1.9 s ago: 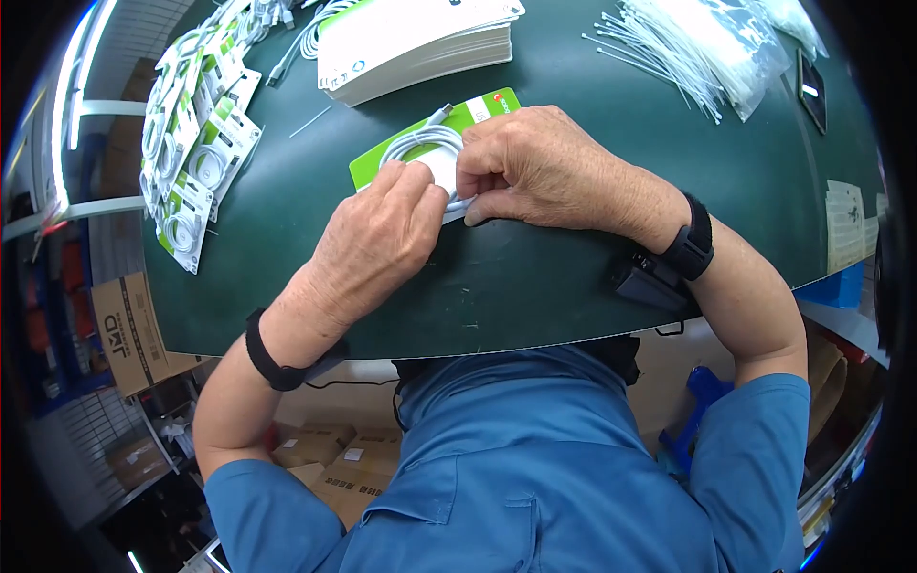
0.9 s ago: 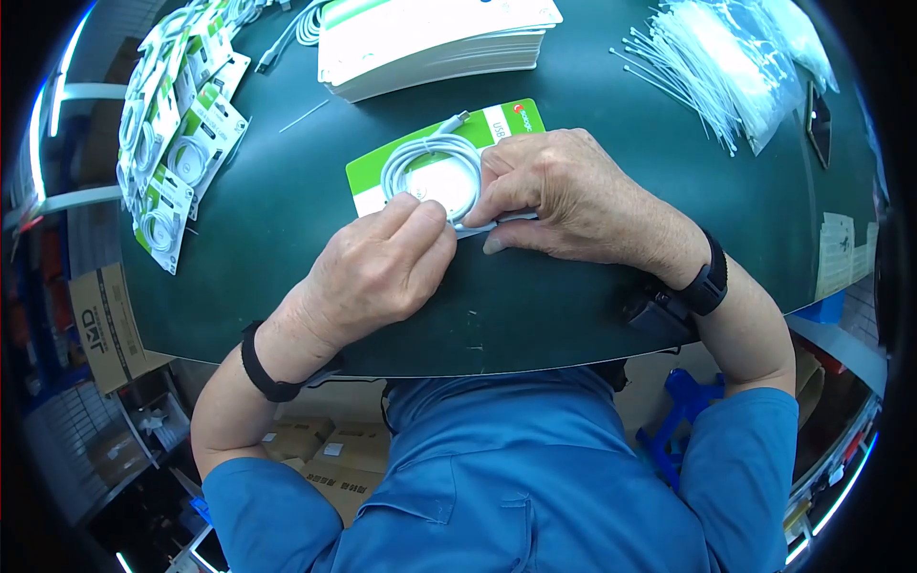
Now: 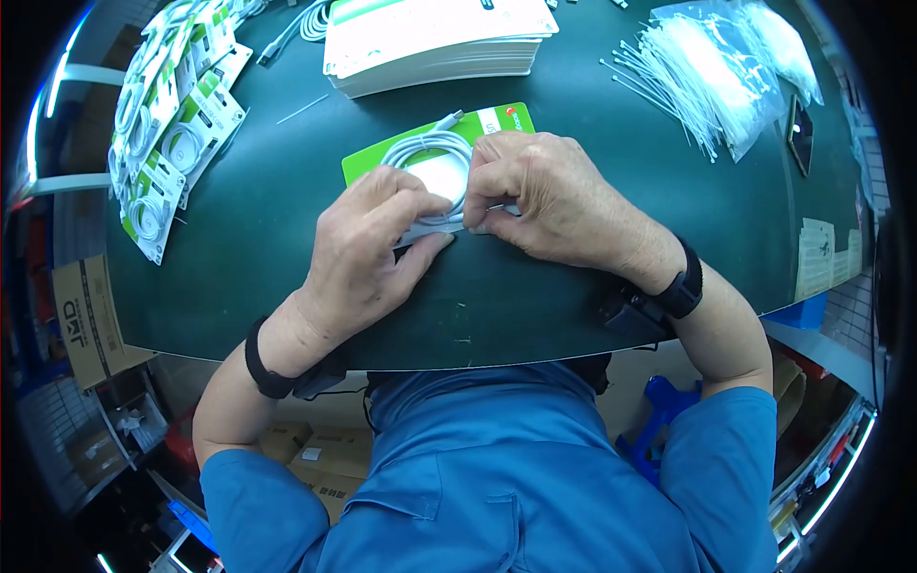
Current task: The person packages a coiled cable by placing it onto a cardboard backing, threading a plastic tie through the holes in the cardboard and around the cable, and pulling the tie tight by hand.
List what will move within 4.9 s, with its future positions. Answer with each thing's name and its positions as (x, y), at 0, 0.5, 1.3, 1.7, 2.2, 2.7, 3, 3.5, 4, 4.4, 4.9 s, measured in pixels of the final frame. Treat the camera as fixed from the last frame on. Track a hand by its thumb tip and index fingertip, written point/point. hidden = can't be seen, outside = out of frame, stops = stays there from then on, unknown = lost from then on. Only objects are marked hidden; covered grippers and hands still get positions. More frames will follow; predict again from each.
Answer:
green and white cardboard backing card: (441, 176) (442, 171) (438, 175) (444, 180) (447, 209) (523, 173) (508, 32) (520, 55) (532, 75) (518, 75) outside
coiled white cable: (428, 175) (432, 172) (429, 174) (431, 176) (437, 205) (526, 176) (542, 78) (536, 79) (541, 92) (528, 104) outside
left hand: (435, 235)/(438, 213) (445, 225)/(446, 187) (442, 222)/(438, 189) (397, 168)/(379, 132) (409, 182)/(390, 157) (483, 180)/(500, 106) (433, 28)/outside (505, 57)/(498, 12) (503, 67)/(505, 19) (495, 79)/(490, 28) outside
right hand: (478, 223)/(472, 212) (470, 219)/(475, 203) (474, 209)/(472, 191) (478, 181)/(477, 172) (475, 188)/(473, 176) (496, 188)/(451, 66) (557, 103)/(552, 12) (574, 66)/(552, 35) (562, 71)/(565, 69) (558, 93)/(555, 78) (660, 107)/(666, 100)

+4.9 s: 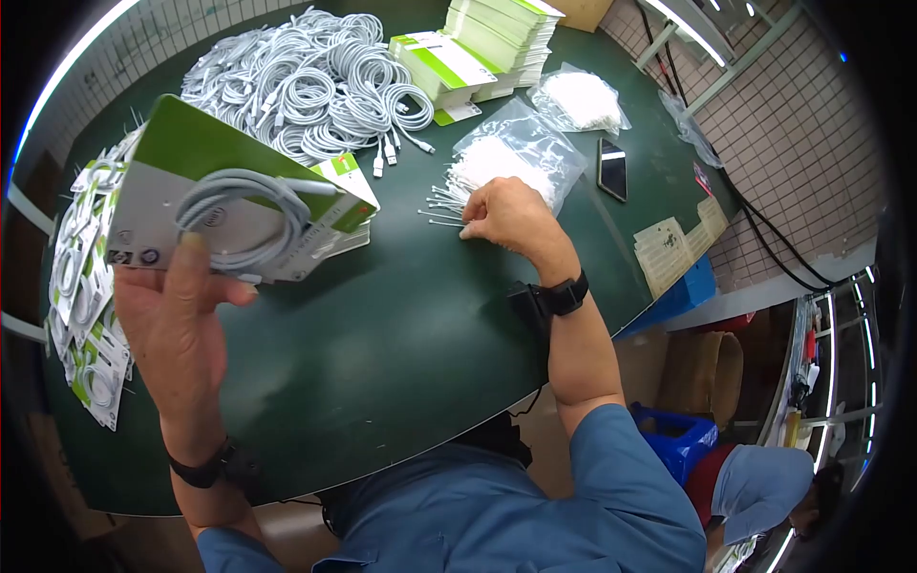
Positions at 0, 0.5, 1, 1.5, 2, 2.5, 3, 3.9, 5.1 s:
green and white cardboard backing card: (229, 203) (195, 193) (272, 229) (260, 248) (259, 260) (273, 269) (273, 270) (273, 274) (274, 278)
coiled white cable: (241, 221) (219, 182) hidden hidden hidden hidden hidden hidden hidden
white plastic zip tie: (449, 223) (428, 207) (410, 232) (404, 227) (392, 218) (403, 338) (393, 323) (393, 332) (407, 348)
left hand: (190, 241)/(192, 200) (172, 231)/(170, 190) (289, 254)/(266, 246) (286, 278)/(262, 276) (286, 294)/(262, 290) (294, 310)/(278, 304) (298, 314)/(284, 307) (313, 315)/(293, 310) (334, 329)/(301, 342)
right hand: (469, 227)/(474, 219) (447, 220)/(451, 214) (413, 225)/(408, 222) (400, 238)/(398, 233) (402, 222)/(403, 214) (359, 333)/(362, 325) (356, 327)/(357, 315) (355, 326)/(361, 317) (348, 334)/(357, 330)

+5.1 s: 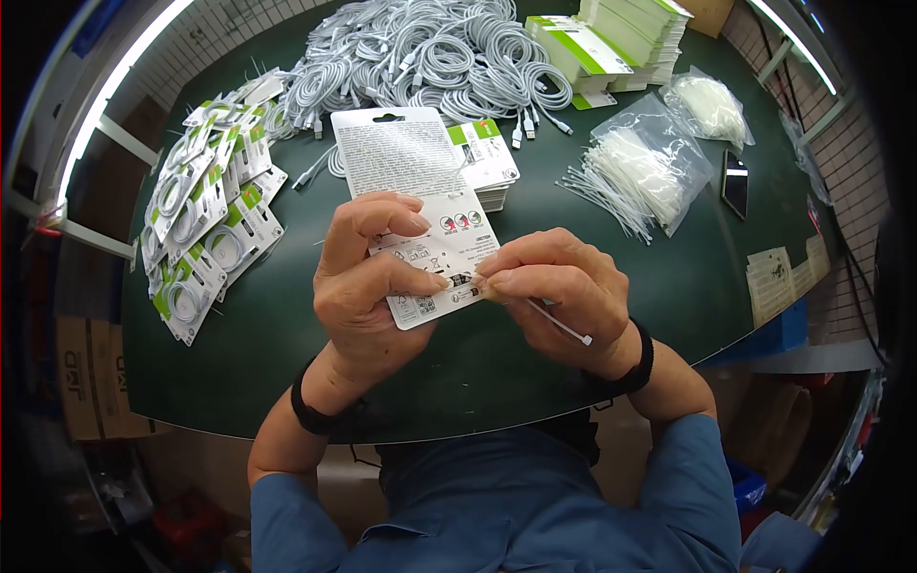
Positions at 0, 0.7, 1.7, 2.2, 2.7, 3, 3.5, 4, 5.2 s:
green and white cardboard backing card: (415, 218) (431, 224) (455, 227) (547, 308) (489, 258) (477, 249) (478, 210) (477, 214) (487, 243)
coiled white cable: hidden hidden hidden (542, 349) (495, 261) (483, 250) (491, 228) (487, 226) (492, 244)
white plastic zip tie: (542, 309) (536, 291) (538, 261) (570, 237) hidden hidden hidden hidden hidden
left hand: (466, 280)/(432, 285) (477, 284)/(450, 287) (477, 275)/(467, 280) (535, 311)/(522, 296) (445, 180)/(460, 168) (434, 179)/(446, 166) (447, 200)/(451, 182) (448, 195)/(455, 176) (441, 185)/(456, 166)
right hand: (482, 286)/(499, 280) (488, 272)/(489, 266) (501, 279)/(499, 267) (547, 281)/(538, 268) (556, 214)/(568, 192) (500, 260)/(508, 241) (503, 224)/(504, 220) (507, 219)/(510, 221) (512, 228)/(506, 214)

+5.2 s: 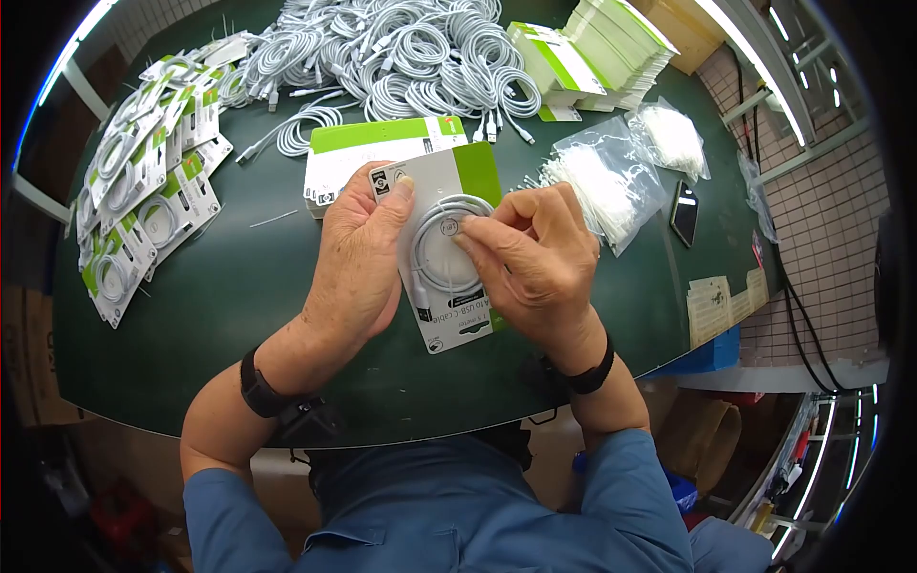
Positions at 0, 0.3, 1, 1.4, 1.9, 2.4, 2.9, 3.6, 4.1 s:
white plastic zip tie: hidden hidden hidden hidden (458, 295) (453, 284) (500, 250) (485, 265) (484, 272)
left hand: (405, 178)/(422, 160) (393, 170)/(412, 151) (406, 183)/(423, 170) (415, 191)/(428, 178) (404, 179)/(427, 166) (407, 182)/(428, 168) (403, 178)/(423, 166) (449, 229)/(454, 193) (456, 236)/(445, 188)
right hand: (473, 233)/(471, 219) (470, 229)/(465, 215) (454, 231)/(469, 232) (448, 244)/(463, 244) (462, 269)/(462, 264) (468, 266)/(452, 259) (465, 239)/(474, 230) (454, 250)/(473, 237) (462, 248)/(480, 240)

